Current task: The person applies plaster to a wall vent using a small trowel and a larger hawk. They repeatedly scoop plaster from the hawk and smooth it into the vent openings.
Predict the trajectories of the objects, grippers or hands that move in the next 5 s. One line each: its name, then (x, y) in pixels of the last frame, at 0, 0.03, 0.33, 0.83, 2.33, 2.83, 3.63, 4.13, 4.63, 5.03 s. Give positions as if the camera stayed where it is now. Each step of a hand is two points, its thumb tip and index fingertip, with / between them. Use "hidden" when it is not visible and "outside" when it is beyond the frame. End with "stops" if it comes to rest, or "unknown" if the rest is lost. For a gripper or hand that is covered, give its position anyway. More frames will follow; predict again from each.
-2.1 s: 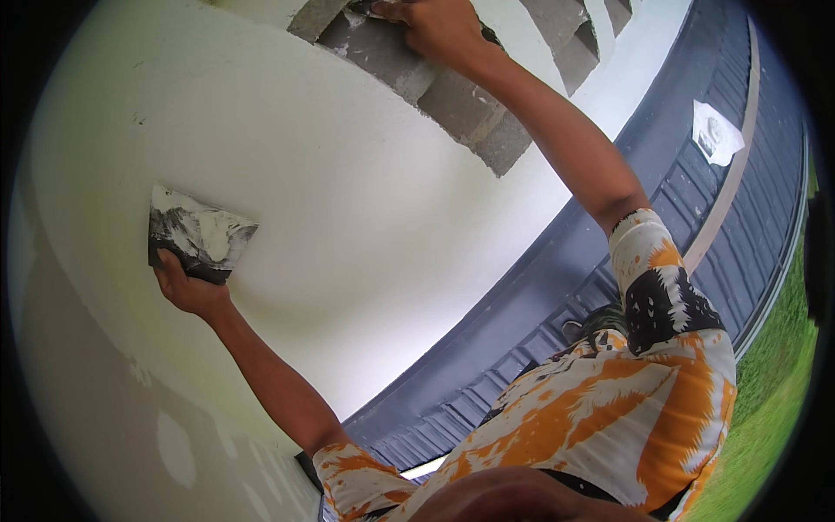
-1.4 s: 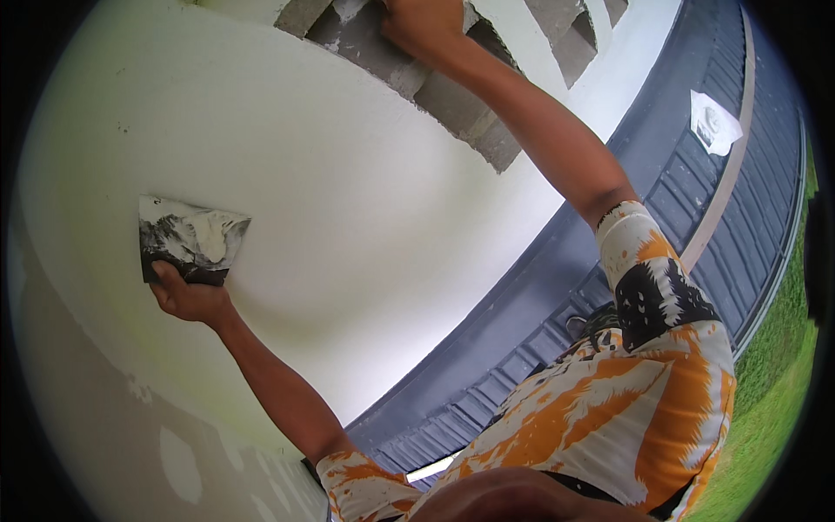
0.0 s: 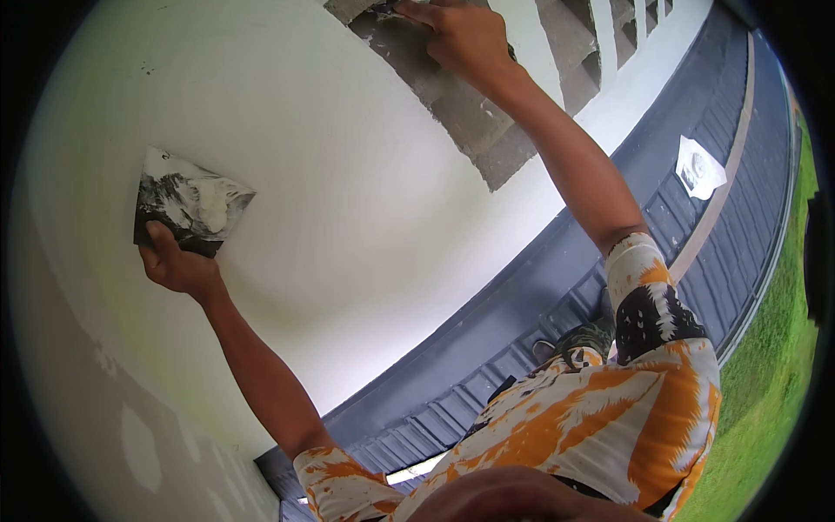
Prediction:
small trowel: (388, 8) (387, 8) (386, 23) hidden (379, 34) outside (368, 15) (376, 10) (374, 25) (373, 38)
right hand: (437, 32)/(398, 13) (432, 31)/(392, 13) (430, 45)/(392, 25) (424, 14)/outside (408, 41)/(383, 28) (404, 16)/(388, 0) (403, 38)/(376, 24) (402, 34)/(387, 20) (398, 36)/(396, 28) (400, 35)/(391, 28)

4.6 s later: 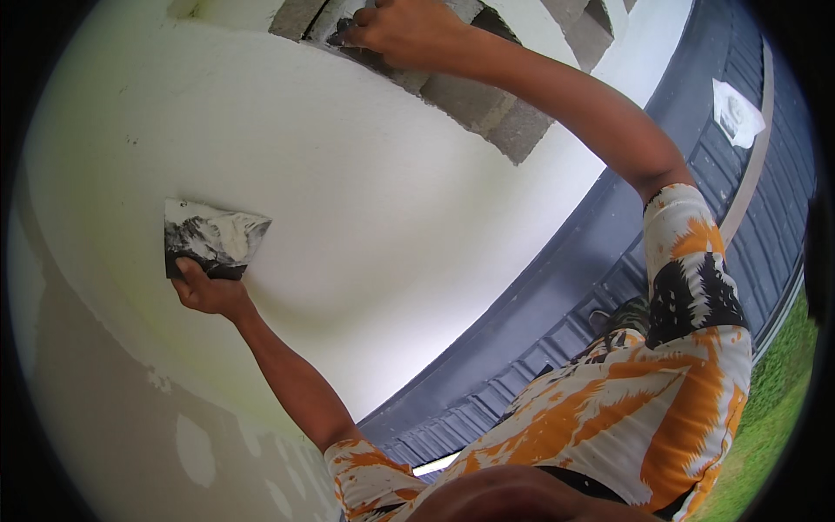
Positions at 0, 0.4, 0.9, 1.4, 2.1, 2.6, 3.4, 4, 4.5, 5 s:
small trowel: (341, 33) (342, 46) (343, 38) (332, 31) outside (358, 13) (365, 33) (375, 34) (389, 15) outside
right hand: (368, 36)/(365, 28) (369, 36)/(358, 31) (374, 40)/(348, 34) (370, 34)/(357, 32) (415, 9)/outside (400, 11)/(365, 12) (399, 25)/(368, 27) (419, 29)/(384, 30) (435, 11)/(397, 1) outside

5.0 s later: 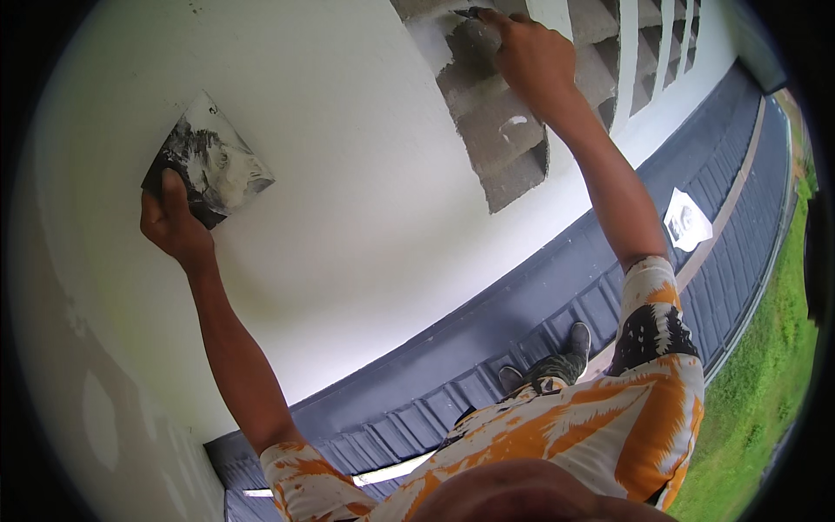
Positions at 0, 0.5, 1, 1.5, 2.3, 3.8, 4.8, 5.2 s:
wide metal plaster hawk with black grip: (207, 162) (209, 157) (207, 165) (209, 163) (205, 176) (441, 352) (446, 366) (445, 362)
small trowel: (472, 14) (461, 21) (475, 74) (465, 54) (419, 40) (405, 46) (414, 45) (415, 48)
left hand: (164, 169)/(170, 158) (162, 169)/(169, 158) (160, 173)/(169, 164) (162, 171)/(170, 163) (158, 185)/(167, 166) (416, 362)/(421, 341) (424, 375)/(427, 358) (422, 374)/(425, 355)
right hand: (508, 43)/(484, 19) (498, 46)/(468, 25) (516, 101)/(484, 73) (499, 71)/(468, 50) (457, 62)/(426, 45) (433, 65)/(421, 53) (429, 51)/(425, 59) (437, 68)/(425, 59)

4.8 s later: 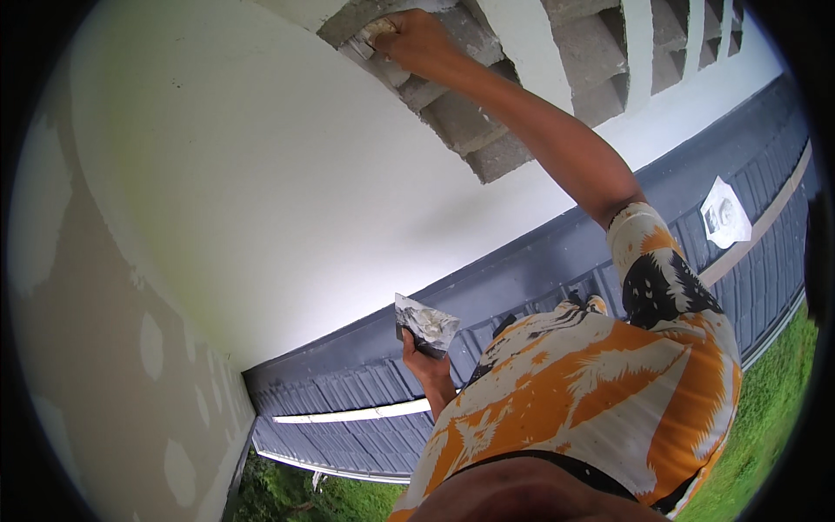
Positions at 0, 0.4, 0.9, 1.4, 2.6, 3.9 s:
wide metal plaster hawk with black grip: (425, 324) (425, 320) (425, 319) (398, 280) (400, 255) (411, 251)
small trowel: (370, 35) (377, 35) (428, 80) (437, 263) (432, 280) (429, 237)
left hand: (403, 330)/(410, 314) (402, 328)/(409, 311) (402, 326)/(408, 309) (364, 280)/(372, 266) (375, 256)/(378, 247) (384, 256)/(392, 245)
right hand: (385, 40)/(387, 46) (403, 52)/(390, 43) (455, 101)/(424, 86) (478, 246)/(443, 250) (473, 266)/(440, 272) (468, 224)/(425, 232)

